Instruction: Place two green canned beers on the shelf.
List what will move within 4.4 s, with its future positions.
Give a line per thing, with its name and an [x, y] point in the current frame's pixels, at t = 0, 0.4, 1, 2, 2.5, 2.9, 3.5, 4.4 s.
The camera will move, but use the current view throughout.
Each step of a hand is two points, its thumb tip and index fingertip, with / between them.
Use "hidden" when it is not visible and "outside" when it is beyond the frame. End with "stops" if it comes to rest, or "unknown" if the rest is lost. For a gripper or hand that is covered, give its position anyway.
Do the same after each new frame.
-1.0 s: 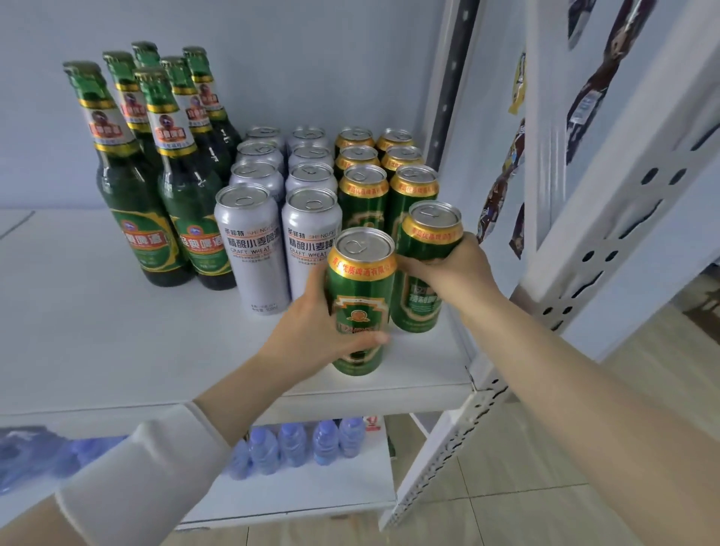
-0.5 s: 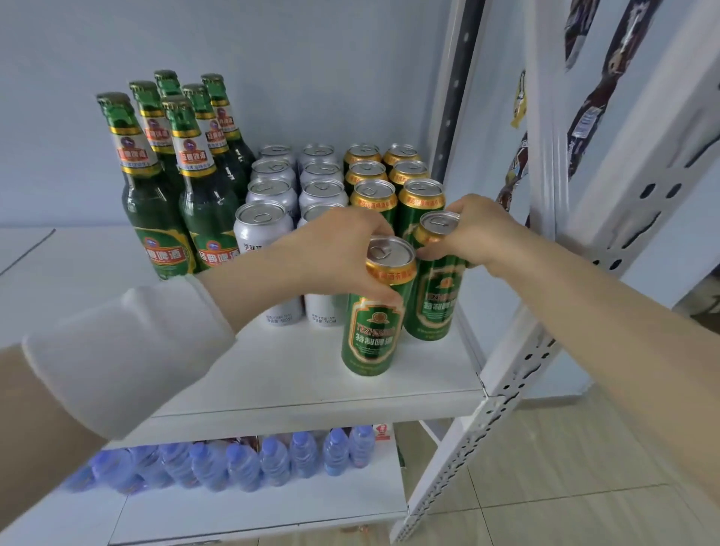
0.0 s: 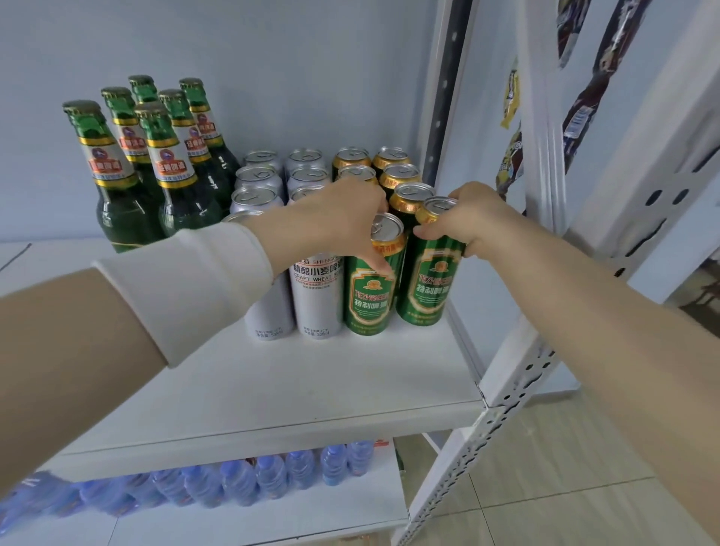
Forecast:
green beer can with gold rim: [372, 277] [372, 275] [373, 276] [367, 282] [367, 282] [367, 282] [372, 277] [361, 300]
green beer can with gold rim: [432, 266] [423, 272] [423, 271] [414, 280] [414, 280] [414, 280] [420, 271] [394, 251]
white wheat beer can: [267, 295] [267, 295] [267, 295] [246, 282] [253, 283] [253, 282] [265, 286] [265, 286]
left hand: [396, 267]/[376, 216] [390, 269]/[373, 219] [387, 262]/[383, 207] [264, 277]/[270, 210] [256, 264]/[262, 214] [265, 257]/[276, 191] [381, 260]/[382, 215] [40, 123]/[13, 90]
right hand: [407, 231]/[435, 219] [398, 240]/[419, 227] [405, 254]/[422, 204] [323, 248]/[335, 187] [299, 266]/[289, 211] [304, 240]/[294, 186] [419, 236]/[414, 207] [120, 166]/[170, 127]

